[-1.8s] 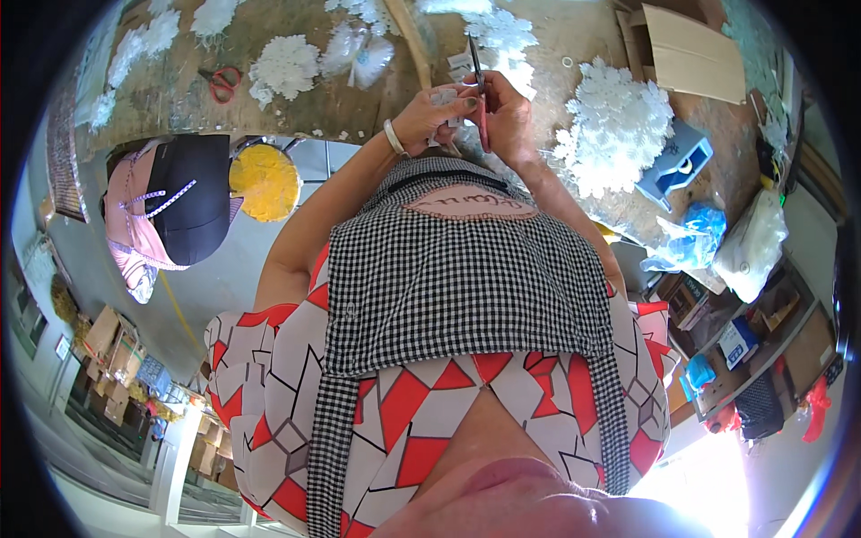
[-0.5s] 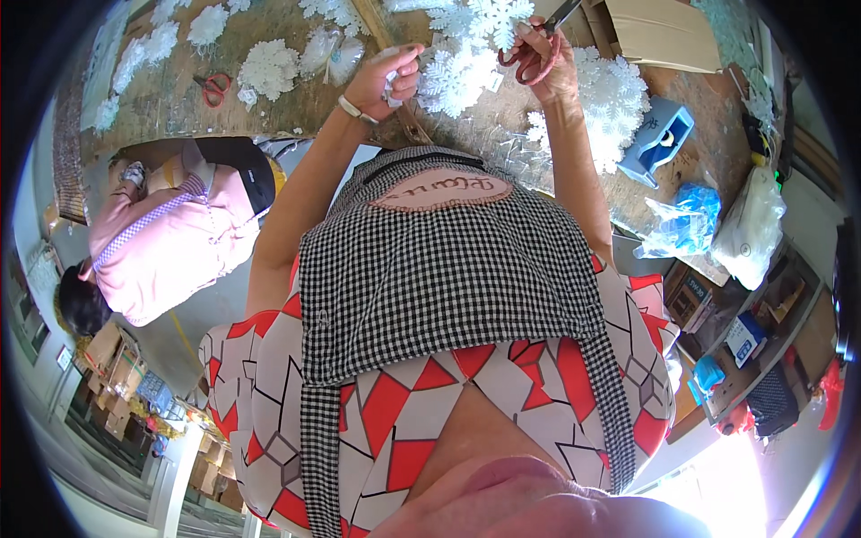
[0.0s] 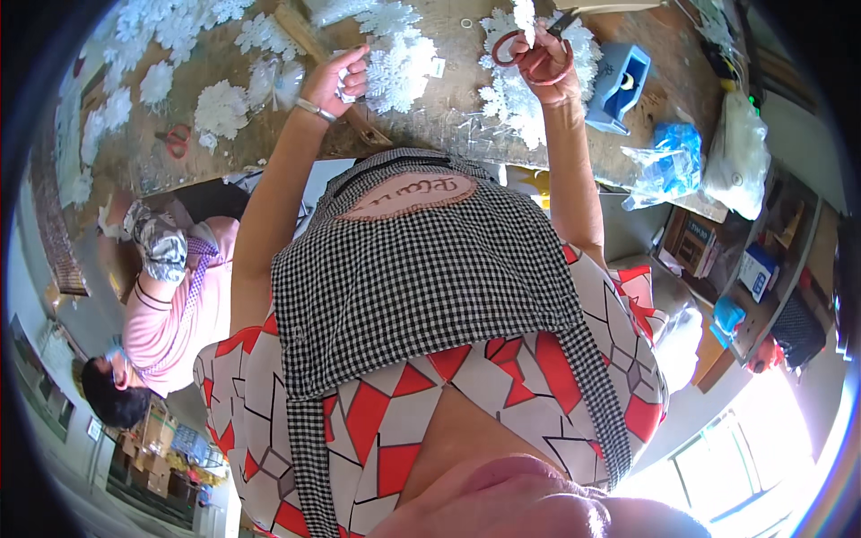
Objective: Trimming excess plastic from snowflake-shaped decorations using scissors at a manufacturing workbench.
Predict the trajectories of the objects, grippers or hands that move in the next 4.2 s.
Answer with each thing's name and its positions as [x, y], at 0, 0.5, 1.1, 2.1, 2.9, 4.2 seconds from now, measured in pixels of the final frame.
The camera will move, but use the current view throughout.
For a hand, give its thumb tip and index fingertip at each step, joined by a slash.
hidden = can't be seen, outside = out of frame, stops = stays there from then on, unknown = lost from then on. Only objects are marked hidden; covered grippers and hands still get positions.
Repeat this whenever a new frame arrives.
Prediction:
red-handled scissors: [543, 43] [593, 88] [395, 35] outside [385, 104] [369, 61]
bunch of small white tags: [343, 86] [324, 83] [303, 80] [298, 88] [305, 103] [293, 109]
left hand: [358, 48]/[366, 49] [369, 30]/[357, 37] [325, 48]/[317, 55] [322, 73]/[342, 73] [326, 88]/[334, 93] [310, 97]/[327, 91]
right hand: [542, 32]/[542, 27] [587, 75]/[594, 75] [375, 32]/[389, 19] outside [381, 94]/[370, 108] [352, 61]/[356, 73]

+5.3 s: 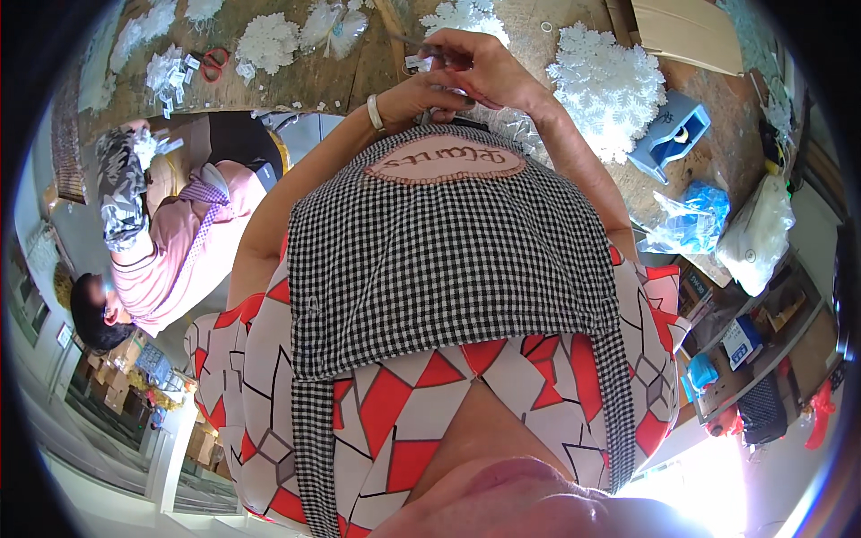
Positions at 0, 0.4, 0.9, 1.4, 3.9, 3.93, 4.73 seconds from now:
red-handled scissors: [441, 56] [452, 51] [454, 60] [479, 57] [471, 81] stops
bunch of small white tags: [439, 97] [443, 93] [429, 109] [432, 103] [455, 110] stops
left hand: [463, 106]/[475, 102] [462, 109]/[470, 100] [443, 92]/[472, 98] [454, 105]/[466, 114] [467, 121]/[477, 119] stops
right hand: [432, 75]/[427, 48] [436, 71]/[431, 51] [434, 77]/[426, 57] [452, 74]/[449, 57] [455, 102]/[449, 86] [456, 101]/[449, 85] [450, 100]/[447, 79]

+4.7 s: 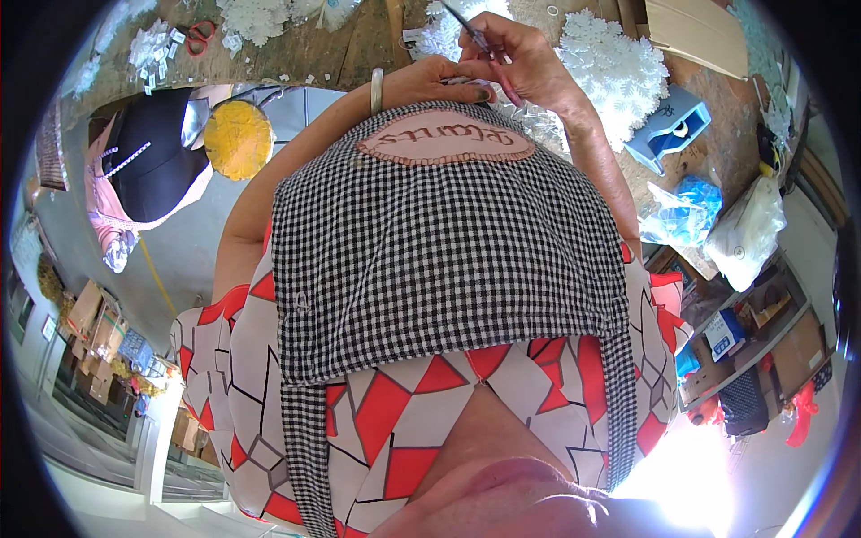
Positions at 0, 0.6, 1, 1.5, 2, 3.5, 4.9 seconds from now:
red-handled scissors: [487, 51] [520, 45] [512, 46] [501, 44] [526, 52] [515, 26] [527, 50]
bunch of small white tags: [464, 81] [466, 75] [472, 73] [470, 76] [476, 74] [428, 80] [428, 73]
left hand: [479, 97]/[489, 96] [482, 95]/[497, 91] [479, 85]/[492, 90] [475, 74]/[485, 83] [481, 84]/[494, 91] [457, 65]/[476, 77] [443, 53]/[460, 61]
right hand: [463, 69]/[460, 46] [495, 62]/[510, 47] [500, 44]/[496, 30] [481, 54]/[496, 38] [496, 69]/[499, 48] [486, 32]/[486, 11] [494, 57]/[500, 35]

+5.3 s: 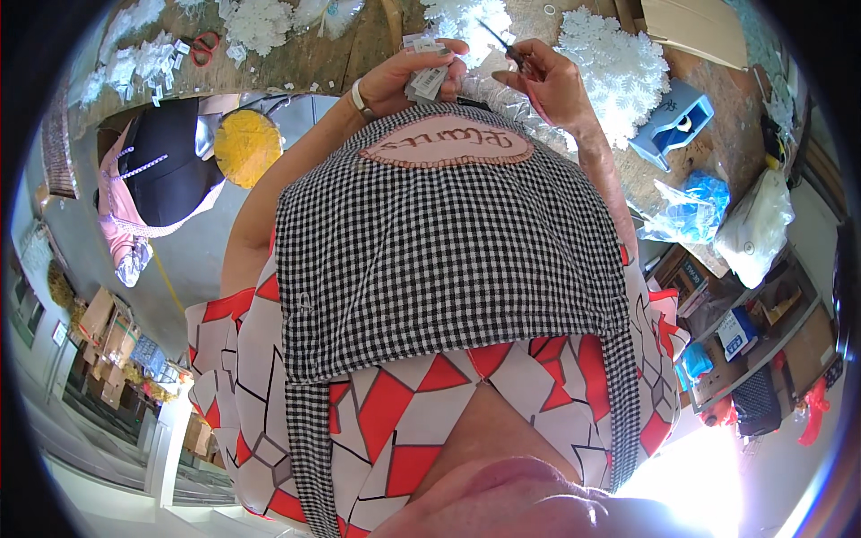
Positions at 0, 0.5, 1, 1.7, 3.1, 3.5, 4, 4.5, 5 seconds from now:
red-handled scissors: [518, 62] [461, 42] [475, 37] [453, 54] [470, 61] [461, 73] [465, 52] [551, 64] [527, 69]
bunch of small white tags: [428, 75] [436, 83] [430, 71] [430, 77] [433, 77] [428, 98] [417, 81] [392, 58] [437, 70]
left hand: [446, 57]/[468, 56] [460, 82]/[476, 77] [445, 35]/[472, 43] [434, 47]/[460, 51] [452, 82]/[475, 72] [458, 89]/[479, 79] [439, 53]/[457, 58] [410, 26]/[428, 23] [455, 42]/[474, 39]
right hand: [502, 72]/[512, 54] [450, 56]/[447, 32] [464, 59]/[469, 20] [450, 78]/[445, 39] [449, 92]/[445, 43] [458, 103]/[445, 57] [447, 82]/[451, 32] [530, 61]/[546, 54] [518, 72]/[533, 68]

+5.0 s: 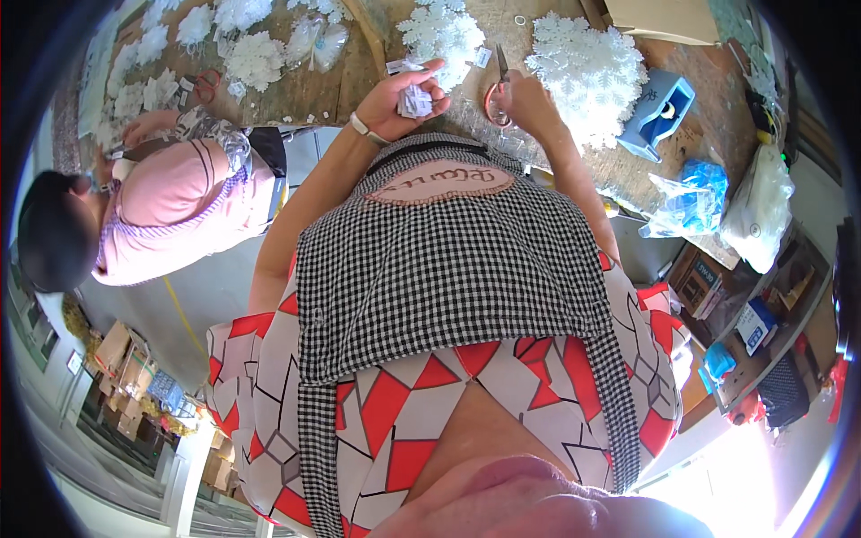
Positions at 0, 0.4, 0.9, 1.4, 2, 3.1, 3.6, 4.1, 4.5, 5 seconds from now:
bunch of small white tags: [414, 101] [430, 103] [417, 106] [441, 81] [436, 101] [459, 106] [459, 107] [462, 102] stops
left hand: [425, 73]/[445, 67] [438, 74]/[458, 71] [431, 87]/[444, 75] [462, 101]/[471, 79] [457, 91]/[465, 79] [463, 128]/[479, 115] [474, 126]/[492, 110] [474, 107]/[499, 109] [474, 118]/[495, 113] [476, 107]/[495, 95]
right hand: [495, 90]/[511, 83] [431, 116]/[416, 55] [422, 119]/[396, 68] [435, 68]/[429, 57] [455, 60]/[424, 62] [451, 67]/[446, 55] [465, 69]/[457, 49] [477, 67]/[469, 46] [482, 69]/[475, 50] [499, 78]/[493, 61]

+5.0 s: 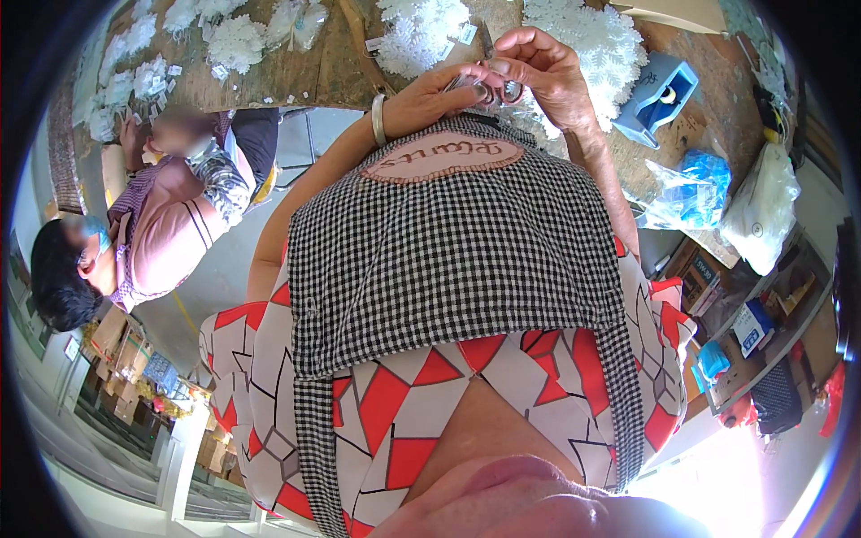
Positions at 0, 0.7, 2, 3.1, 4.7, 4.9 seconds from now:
left hand: [480, 93]/[499, 82] [492, 93]/[508, 84] [477, 62]/[494, 74] [481, 74]/[496, 73] [500, 102]/[511, 89] [500, 87]/[517, 89]
right hand: [504, 64]/[498, 47] [524, 72]/[513, 68] [463, 106]/[461, 45] [463, 98]/[460, 45] [503, 67]/[499, 64] [514, 64]/[510, 67]

